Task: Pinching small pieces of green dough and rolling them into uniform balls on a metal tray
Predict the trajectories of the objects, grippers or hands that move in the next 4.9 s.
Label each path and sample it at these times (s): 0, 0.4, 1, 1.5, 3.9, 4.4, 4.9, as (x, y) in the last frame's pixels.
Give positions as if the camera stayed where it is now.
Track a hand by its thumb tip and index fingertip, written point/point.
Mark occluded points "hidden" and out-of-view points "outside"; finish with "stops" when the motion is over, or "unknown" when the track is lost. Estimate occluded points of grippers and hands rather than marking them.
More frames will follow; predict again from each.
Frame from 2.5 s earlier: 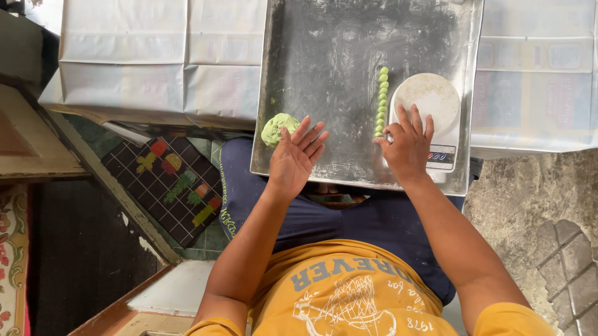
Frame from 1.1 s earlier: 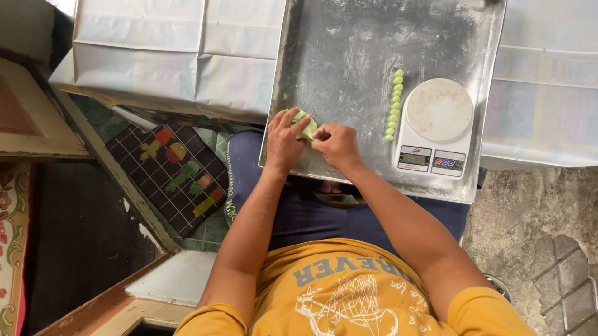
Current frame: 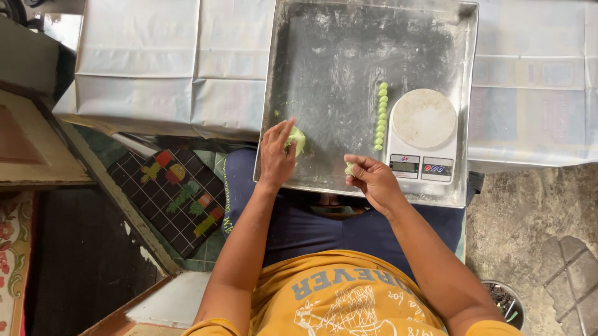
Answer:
left hand: (295, 141)/(294, 121) (296, 143)/(300, 133) stops

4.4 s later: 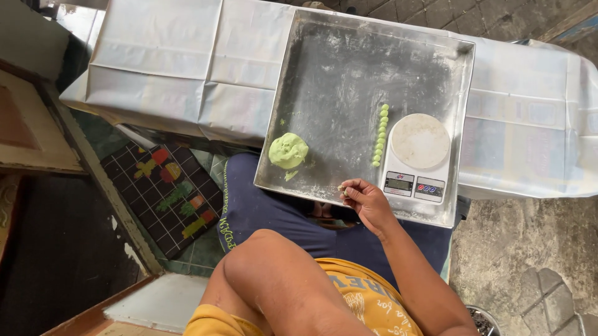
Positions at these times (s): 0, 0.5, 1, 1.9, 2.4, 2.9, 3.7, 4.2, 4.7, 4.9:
small green dough ball: (344, 190) (357, 183) (417, 159) (428, 156) (382, 172) (325, 191) hidden hidden hidden hidden
right hand: (349, 187)/(346, 183) (356, 191)/(355, 177) (413, 163)/(416, 154) (438, 153)/(441, 147) (379, 174)/(380, 168) (331, 200)/(325, 185) (309, 187)/(342, 160) (296, 253)/(296, 180) (302, 246)/(308, 176) (301, 228)/(318, 157)

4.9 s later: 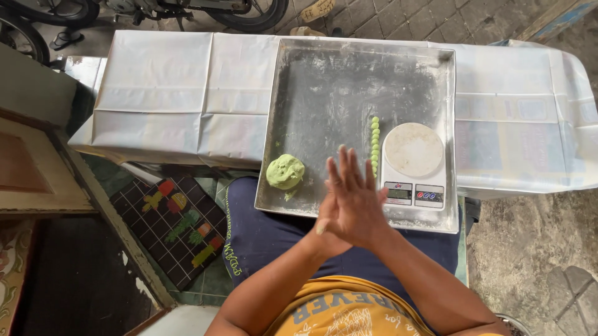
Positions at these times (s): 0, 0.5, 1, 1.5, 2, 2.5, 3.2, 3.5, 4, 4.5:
left hand: (312, 220)/(336, 156) (310, 172)/(363, 165) (317, 173)/(369, 166) (338, 192)/(374, 174) (321, 170)/(371, 165) (319, 221)/(339, 152) (327, 175)/(376, 168) (310, 167)/(365, 161) (319, 180)/(362, 158) (311, 173)/(373, 163)
right hand: (305, 243)/(314, 172) (318, 242)/(325, 166) (312, 238)/(322, 163) (324, 230)/(331, 161) (322, 237)/(330, 165) (315, 244)/(321, 171) (304, 274)/(302, 195) (323, 239)/(332, 164) (321, 238)/(332, 164) (326, 241)/(334, 165)

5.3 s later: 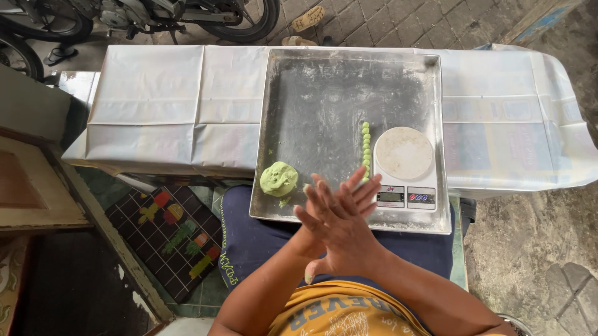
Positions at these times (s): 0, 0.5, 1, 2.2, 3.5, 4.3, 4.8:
small green dough ball: hidden hidden hidden hidden hidden (337, 221) (330, 192)
left hand: (306, 238)/(314, 190) (301, 173)/(354, 162) (317, 185)/(366, 174) (296, 179)/(344, 158) (277, 210)/(317, 161) (325, 186)/(353, 183) (297, 156)/(342, 144)
right hand: (305, 266)/(305, 193) (304, 278)/(300, 201) (301, 276)/(299, 202) (311, 245)/(320, 173) (303, 280)/(294, 201) (327, 259)/(331, 186) (341, 210)/(344, 188)

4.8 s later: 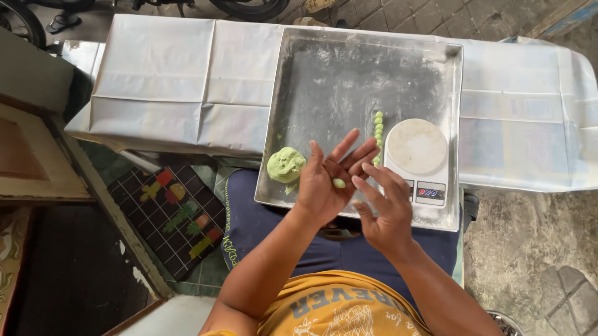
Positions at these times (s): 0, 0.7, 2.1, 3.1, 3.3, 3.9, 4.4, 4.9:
left hand: (308, 144)/(356, 134) (317, 243)/(327, 163) (320, 165)/(365, 160) (315, 164)/(360, 153) (320, 166)/(364, 157) (323, 166)/(364, 160) (324, 165)/(369, 160) (308, 168)/(361, 143)
right hand: (351, 203)/(356, 180) (320, 253)/(322, 174) (325, 246)/(327, 170) (321, 246)/(322, 170) (314, 243)/(316, 162) (311, 260)/(308, 178) (312, 267)/(311, 188) (312, 263)/(310, 186)

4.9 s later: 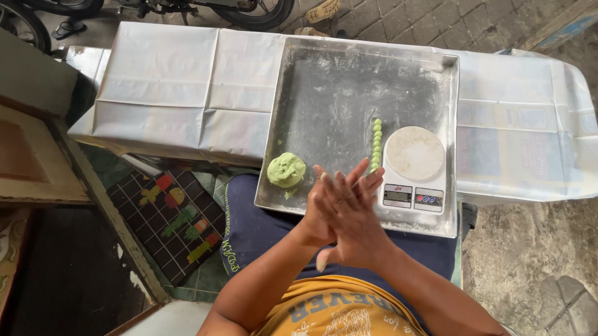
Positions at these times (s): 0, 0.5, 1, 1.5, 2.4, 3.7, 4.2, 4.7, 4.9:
left hand: (310, 174)/(362, 150) (328, 182)/(363, 151) (317, 169)/(365, 160) (318, 216)/(339, 169) (308, 151)/(354, 142) (308, 186)/(336, 185) (308, 184)/(333, 183) (303, 186)/(301, 160) (302, 178)/(299, 166)
right hand: (313, 268)/(312, 192) (310, 278)/(303, 200) (308, 276)/(304, 197) (366, 227)/(364, 149) (329, 214)/(333, 179) (373, 187)/(375, 183) (374, 186)/(380, 179) (331, 192)/(331, 183) (315, 184)/(314, 176)

